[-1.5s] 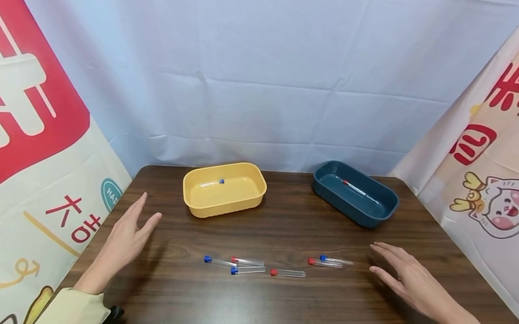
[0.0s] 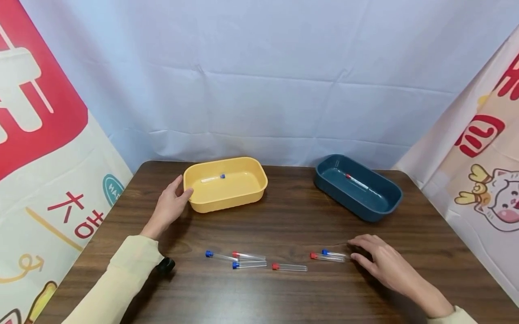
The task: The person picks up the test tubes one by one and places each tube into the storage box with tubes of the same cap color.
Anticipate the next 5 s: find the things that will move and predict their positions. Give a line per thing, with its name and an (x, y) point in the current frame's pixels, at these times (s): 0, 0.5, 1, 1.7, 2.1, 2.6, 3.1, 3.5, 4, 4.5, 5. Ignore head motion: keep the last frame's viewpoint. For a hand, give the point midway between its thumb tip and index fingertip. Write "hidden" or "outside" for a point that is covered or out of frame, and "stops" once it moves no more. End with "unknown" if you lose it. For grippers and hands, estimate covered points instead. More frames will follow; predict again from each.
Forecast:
yellow plastic storage box: (225, 184) (225, 185) (225, 184) (227, 187) (227, 188) (228, 192) (229, 193) (231, 196) (233, 199) (239, 202) (243, 206)
blue-capped clear test tube: (337, 255) (337, 255) (336, 255) (336, 251) (336, 245) (336, 240) (334, 235) (334, 232) (333, 231) stops
left hand: (193, 181) (195, 183) (196, 184) (197, 187) (196, 189) (197, 191) (198, 194) unknown
right hand: (354, 248) (349, 248) (347, 251) (348, 251) (348, 247) (347, 243) (345, 239) (343, 237) (339, 234) (337, 232) (335, 230)

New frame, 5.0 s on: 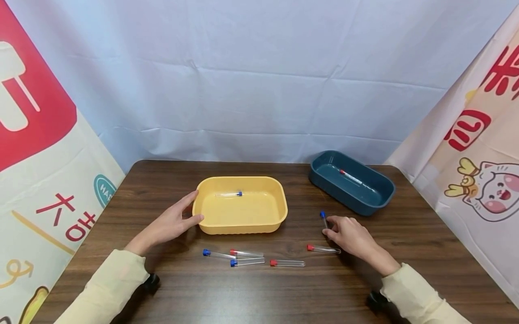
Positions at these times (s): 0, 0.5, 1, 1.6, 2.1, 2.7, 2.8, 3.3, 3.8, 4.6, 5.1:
blue-capped clear test tube: (326, 224) (325, 224) (325, 225) (325, 226) (322, 226) (320, 225) (320, 225) (319, 224) (317, 223) (277, 186) (255, 195)
right hand: (331, 226) (330, 224) (328, 222) (328, 223) (327, 224) (325, 223) (324, 223) (322, 223) (321, 220) (282, 186) (260, 193)

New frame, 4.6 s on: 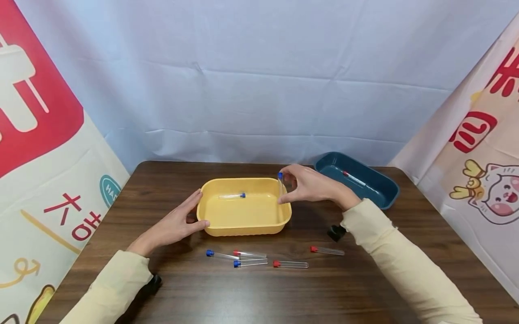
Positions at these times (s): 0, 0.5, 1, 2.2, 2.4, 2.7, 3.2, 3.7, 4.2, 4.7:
blue-capped clear test tube: (281, 187) (258, 196) (252, 201) (250, 206) stops
right hand: (285, 187) (263, 194) (256, 200) (256, 195) (258, 193) (262, 195) (267, 216) (265, 249) (263, 259) (263, 264)

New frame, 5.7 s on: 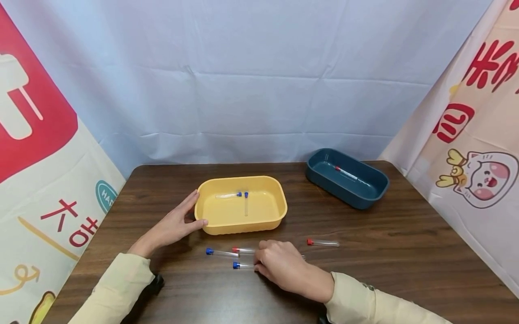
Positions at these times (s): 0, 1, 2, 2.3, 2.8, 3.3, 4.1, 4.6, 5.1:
blue-capped clear test tube: (249, 266) (258, 279) (258, 290) (258, 290) (258, 289) (258, 291) (254, 246) (261, 213) (258, 195)
right hand: (263, 267) (259, 278) (258, 287) (259, 287) (259, 288) (260, 291) (258, 247) (264, 213) (262, 197)

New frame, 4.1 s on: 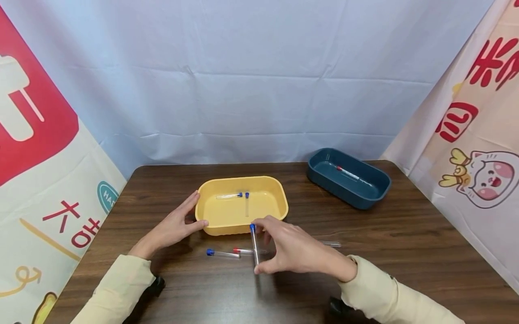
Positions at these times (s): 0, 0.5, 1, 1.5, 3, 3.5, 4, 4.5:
blue-capped clear test tube: (255, 248) (261, 213) (258, 196) (255, 187) (253, 199) (253, 203) stops
right hand: (258, 248) (264, 214) (262, 197) (259, 188) (258, 198) (257, 199) (258, 195) (258, 194)

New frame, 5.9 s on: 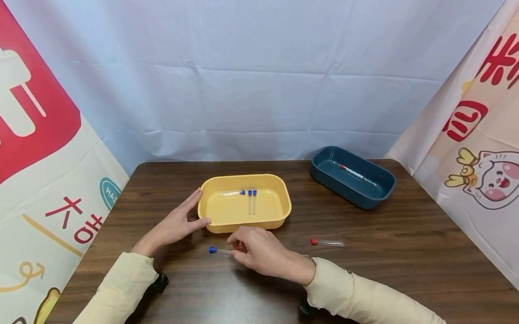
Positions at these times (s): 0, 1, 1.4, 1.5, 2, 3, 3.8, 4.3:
blue-capped clear test tube: (225, 252) (225, 252) (224, 256) (225, 258) (233, 272) (245, 281) (239, 286) (244, 286)
right hand: (235, 248) (232, 250) (233, 257) (233, 259) (243, 275) (246, 280) (247, 277) (244, 282)

